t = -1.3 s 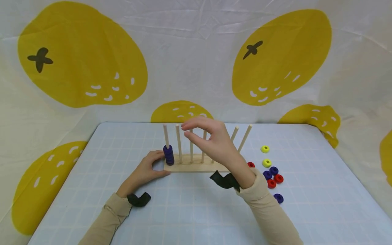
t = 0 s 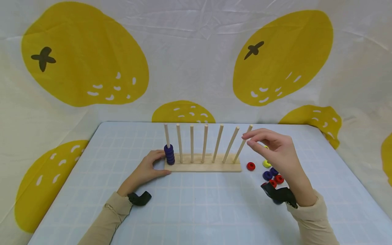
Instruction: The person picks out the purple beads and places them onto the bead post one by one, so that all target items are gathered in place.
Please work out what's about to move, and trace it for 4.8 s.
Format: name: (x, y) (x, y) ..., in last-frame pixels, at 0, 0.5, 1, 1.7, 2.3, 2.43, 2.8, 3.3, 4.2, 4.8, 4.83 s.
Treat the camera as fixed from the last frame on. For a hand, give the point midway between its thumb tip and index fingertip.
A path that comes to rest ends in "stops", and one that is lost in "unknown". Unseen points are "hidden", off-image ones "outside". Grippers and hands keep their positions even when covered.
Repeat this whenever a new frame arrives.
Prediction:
purple bead: (274, 171) (274, 171) (274, 171) (274, 171) (275, 171) (274, 171) (274, 170) (274, 170) (275, 169) (277, 164) (277, 163)
right hand: (250, 146) (272, 145) (281, 149) (277, 168) (277, 170) (277, 170) (276, 171) (275, 171) (276, 170) (277, 163) (277, 163)

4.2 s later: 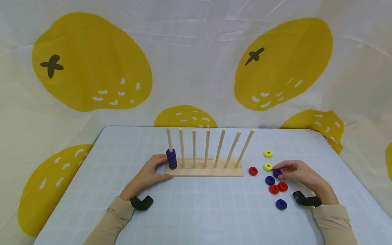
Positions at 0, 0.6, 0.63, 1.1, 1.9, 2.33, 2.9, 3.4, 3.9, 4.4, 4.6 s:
purple bead: (277, 173) (279, 168) (279, 167) (278, 162) (275, 153) (272, 150) (266, 140) (254, 133) (240, 128) (227, 123) (221, 122)
right hand: (278, 174) (279, 168) (279, 167) (279, 161) (276, 153) (272, 150) (266, 141) (255, 132) (240, 128) (226, 123) (220, 121)

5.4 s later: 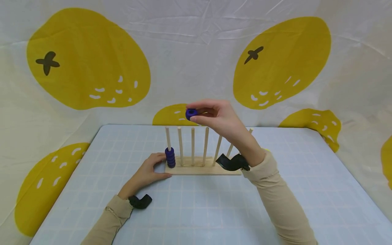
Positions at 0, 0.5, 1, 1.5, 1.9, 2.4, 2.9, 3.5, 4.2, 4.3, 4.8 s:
purple bead: (192, 114) (176, 112) (166, 119) (167, 129) (169, 146) stops
right hand: (188, 113) (172, 111) (162, 120) (163, 129) (163, 130) (165, 127) (174, 128) (193, 136) (227, 141) (232, 142) (258, 147)

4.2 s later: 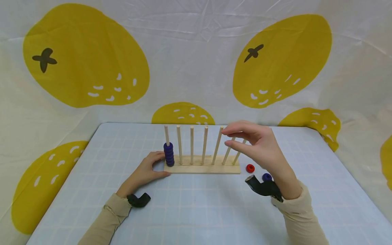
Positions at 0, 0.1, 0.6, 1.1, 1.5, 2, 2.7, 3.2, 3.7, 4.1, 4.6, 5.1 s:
purple bead: (278, 201) (278, 201) (278, 201) (278, 201) (278, 201) (278, 201) (277, 201) (277, 202) (278, 198) (277, 192) (275, 182) (274, 172)
right hand: (226, 140) (232, 141) (258, 146) (275, 157) (279, 169) (278, 185) (277, 202) (276, 203) (277, 200) (277, 193) (276, 183) (276, 173)

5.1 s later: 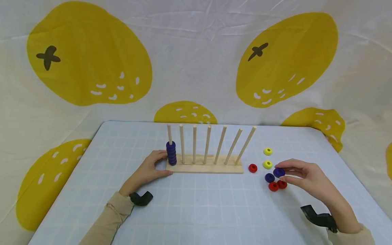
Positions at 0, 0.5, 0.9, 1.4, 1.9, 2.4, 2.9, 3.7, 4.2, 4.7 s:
purple bead: (279, 172) (275, 162) (271, 153) (264, 143) (253, 134) (239, 126) (222, 118) (189, 115) (174, 118) (170, 122)
right hand: (279, 174) (276, 164) (273, 154) (265, 144) (254, 135) (240, 127) (222, 118) (187, 114) (170, 118) (166, 122)

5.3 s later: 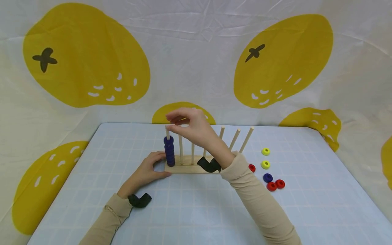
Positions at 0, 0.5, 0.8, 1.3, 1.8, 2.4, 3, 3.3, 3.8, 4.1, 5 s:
right hand: (165, 123) (170, 123) (178, 125) (193, 132) (213, 137) (245, 140) (270, 143) (276, 144) (277, 157) (275, 163) (268, 177)

